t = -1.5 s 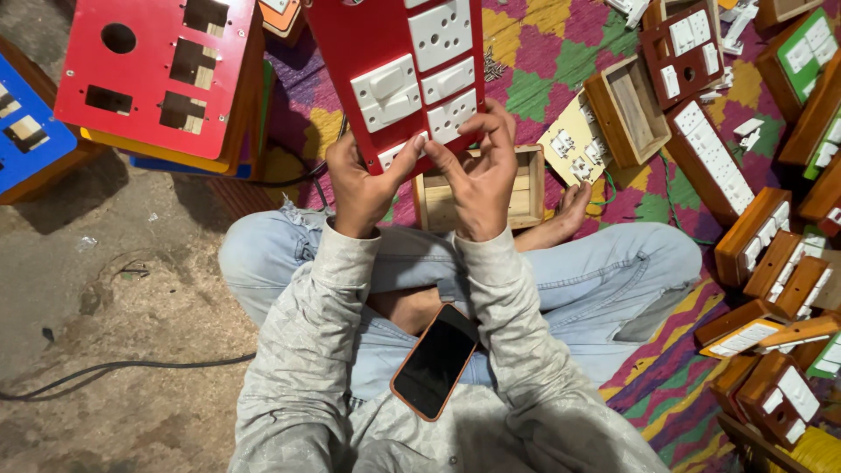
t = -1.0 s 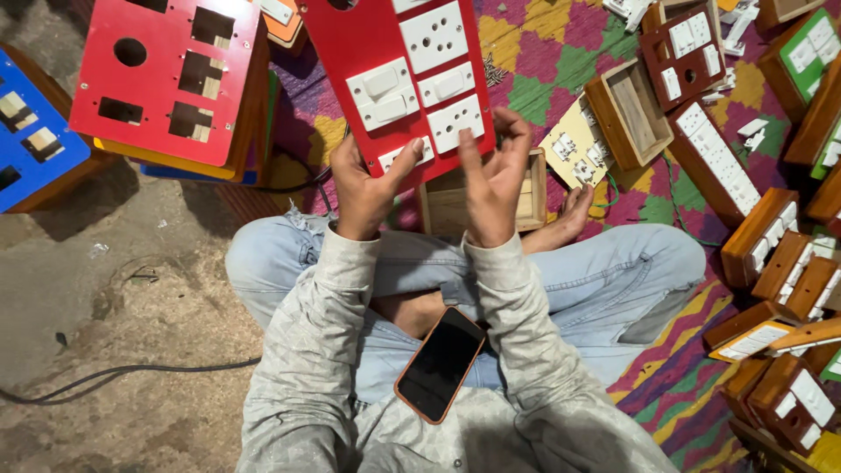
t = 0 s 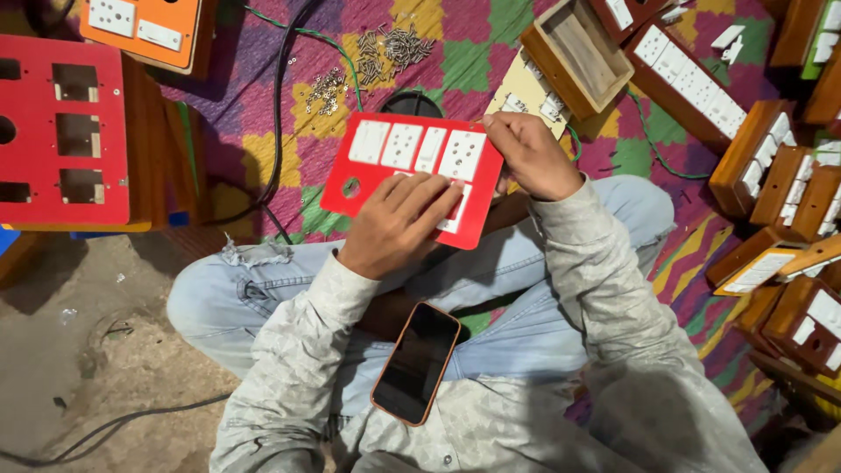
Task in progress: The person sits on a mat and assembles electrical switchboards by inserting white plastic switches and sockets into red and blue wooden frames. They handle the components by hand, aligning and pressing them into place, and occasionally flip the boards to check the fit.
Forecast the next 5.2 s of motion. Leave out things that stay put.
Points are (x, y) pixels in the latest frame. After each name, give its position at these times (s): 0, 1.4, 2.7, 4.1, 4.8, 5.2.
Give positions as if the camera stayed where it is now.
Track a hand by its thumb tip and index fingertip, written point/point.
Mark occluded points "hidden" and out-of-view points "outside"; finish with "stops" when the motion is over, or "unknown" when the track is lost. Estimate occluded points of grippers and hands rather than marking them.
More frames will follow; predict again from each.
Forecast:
red faceplate with white switches and sockets: (413, 171) (491, 138) (468, 149) (442, 198) stops
left hand: (444, 229)/(458, 184) (459, 135)/(442, 122) (424, 163)/(410, 147) (390, 162)/(423, 160) (386, 165)/(417, 163) (392, 162)/(423, 160)
right hand: (489, 120)/(478, 148) (361, 178)/(365, 173) (322, 187)/(320, 180) (431, 160)/(426, 146) stops

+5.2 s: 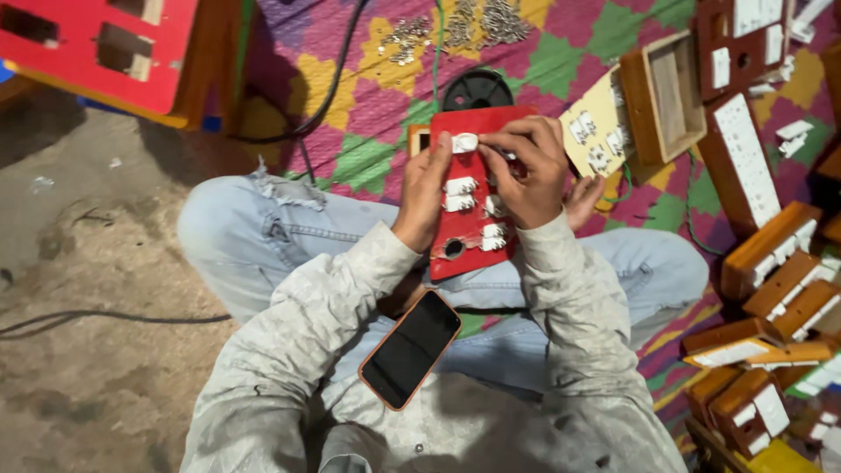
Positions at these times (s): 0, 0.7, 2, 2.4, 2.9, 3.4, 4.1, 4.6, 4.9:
left hand: (440, 138)/(469, 146) (448, 133)/(476, 141) (440, 135)/(471, 145) (437, 135)/(468, 145) (437, 134)/(468, 145) (438, 134)/(469, 144) (439, 138)/(470, 149) (444, 129)/(473, 138) (434, 118)/(461, 121)

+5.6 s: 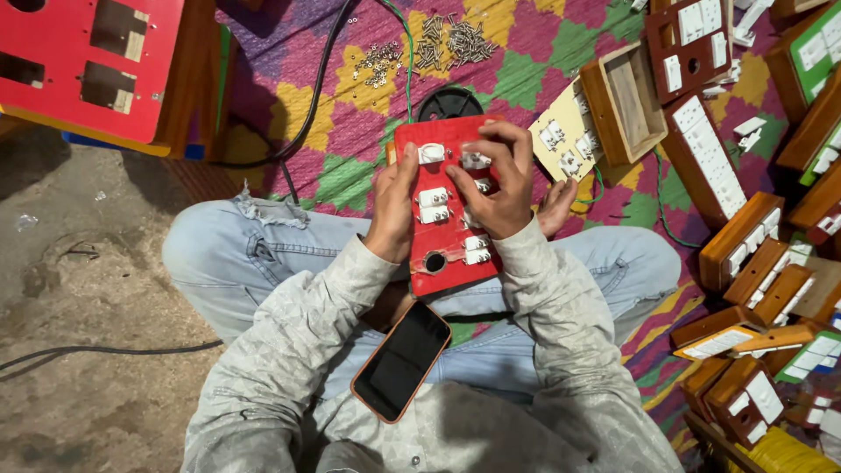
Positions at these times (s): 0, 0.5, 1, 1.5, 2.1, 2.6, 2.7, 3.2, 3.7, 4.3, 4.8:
red faceplate with white switches and sockets: (449, 205) (448, 205) (448, 206) (447, 206) (449, 207) (448, 206) (447, 200) (415, 125) (415, 120) (420, 117) (432, 119)
left hand: (406, 147)/(438, 155) (406, 148)/(440, 155) (406, 148)/(440, 154) (406, 149)/(440, 154) (407, 149)/(440, 155) (405, 148)/(438, 156) (400, 144)/(433, 151) (464, 190)/(475, 154) (367, 122)/(361, 103) (358, 108)/(364, 108) (363, 104)/(376, 101)
right hand: (448, 169)/(464, 148) (445, 171)/(462, 150) (442, 173)/(460, 150) (443, 173)/(457, 148) (444, 171)/(457, 155) (446, 168)/(459, 151) (456, 163)/(472, 142) (519, 146)/(502, 125) (514, 138)/(497, 113) (486, 140)/(490, 110) (506, 130)/(501, 107)

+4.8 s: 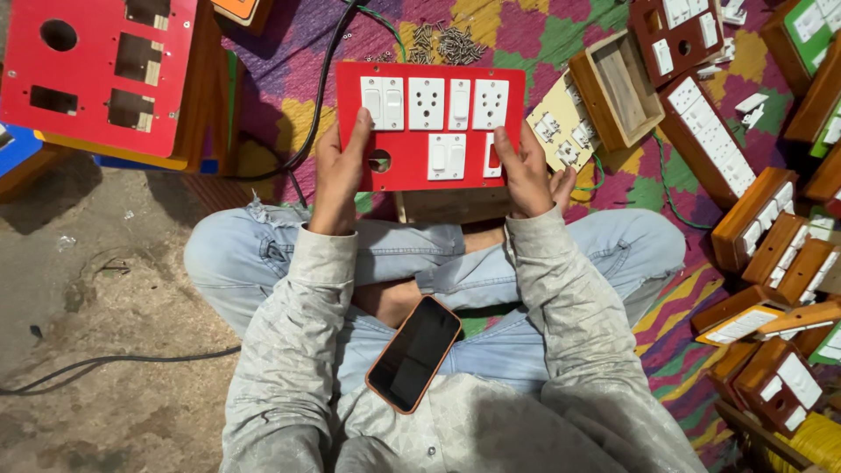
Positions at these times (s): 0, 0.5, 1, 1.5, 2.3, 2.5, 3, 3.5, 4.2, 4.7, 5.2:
red faceplate with white switches and sockets: (430, 126) (429, 127) (428, 128) (428, 128) (445, 91) (435, 105) (340, 97) (459, 104) (468, 146) (457, 150) (446, 158)
open wooden switchboard box: (453, 206) (453, 206) (453, 206) (453, 206) (453, 206) (453, 206) (454, 182) (464, 193) (467, 199) (458, 201) (450, 200)
left hand: (362, 117)/(376, 113) (358, 114)/(371, 115) (355, 113)/(370, 112) (354, 113)/(370, 112) (308, 125)/(349, 88) (380, 132)/(372, 95) (285, 112)/(270, 82) (391, 148)/(386, 107) (417, 132)/(391, 118) (415, 141)/(395, 127) (403, 143)/(378, 134)
right hand: (502, 130)/(497, 109) (528, 134)/(526, 115) (546, 136)/(528, 120) (546, 135)/(529, 119) (526, 139)/(522, 137) (434, 206)/(441, 168) (453, 198)/(459, 182) (554, 130)/(605, 79) (503, 130)/(527, 114) (495, 134)/(528, 119) (478, 145)/(515, 127)

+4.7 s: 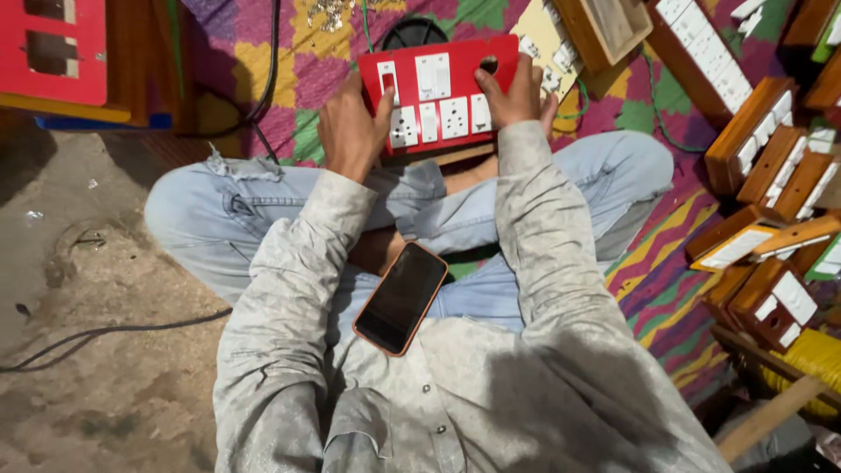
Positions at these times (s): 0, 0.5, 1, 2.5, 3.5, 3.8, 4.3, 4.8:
red faceplate with white switches and sockets: (438, 97) (428, 110) (423, 106) (420, 37) (654, 40) outside (719, 3) (705, 2)
open wooden switchboard box: (444, 154) (435, 154) (431, 152) (413, 55) (574, 74) (675, 33) (669, 3) (655, 18)
left hand: (389, 90)/(367, 76) (377, 94)/(349, 86) (393, 113)/(356, 97) (390, 72)/(383, 62) (418, 89)/(432, 101) (402, 95)/(414, 109) (409, 92)/(406, 98) (153, 67)/(100, 92)
right hand: (479, 77)/(514, 56) (460, 90)/(500, 66) (456, 84)/(493, 65) (477, 81)/(450, 76) (676, 103)/(663, 75) (745, 25)/(727, 21) (713, 19)/(664, 63) (420, 26)/(419, 24)

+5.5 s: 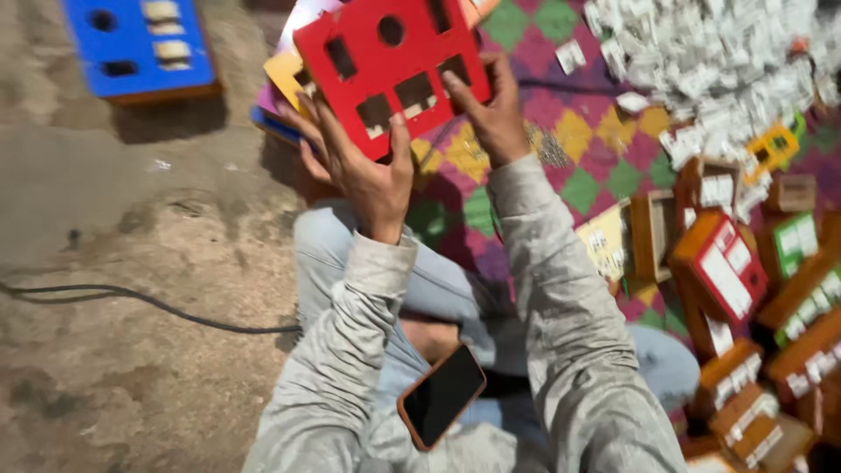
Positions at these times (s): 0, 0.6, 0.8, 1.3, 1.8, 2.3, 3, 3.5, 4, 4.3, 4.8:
wooden box with red faceplate with empty cutouts: (392, 68) (527, 235) (510, 244) (504, 249) (548, 177) (389, 136) (502, 227) (496, 224) (497, 218) (495, 223) (508, 223)
black plastic wire spool: (528, 202) (528, 202) (528, 202) (528, 202) (528, 202) (528, 202) (528, 202) (528, 202) (526, 188) (572, 191) (570, 182)
left hand: (401, 120)/(315, 98) (475, 238)/(470, 205) (452, 249)/(446, 225) (445, 255)/(438, 230) (476, 198)/(468, 173) (347, 184)/(323, 153) (447, 223)/(436, 206) (441, 223)/(429, 208) (428, 223)/(419, 200) (427, 225)/(419, 204) (453, 214)/(442, 201)
right hand: (447, 80)/(465, 63) (529, 270)/(545, 255) (513, 278)/(527, 261) (505, 284)/(523, 271) (603, 246)/(585, 232) (559, 228)/(540, 223) (562, 205)/(530, 192) (532, 199)/(520, 194) (507, 206)/(520, 199) (548, 194)/(546, 203) (536, 214)/(537, 206)

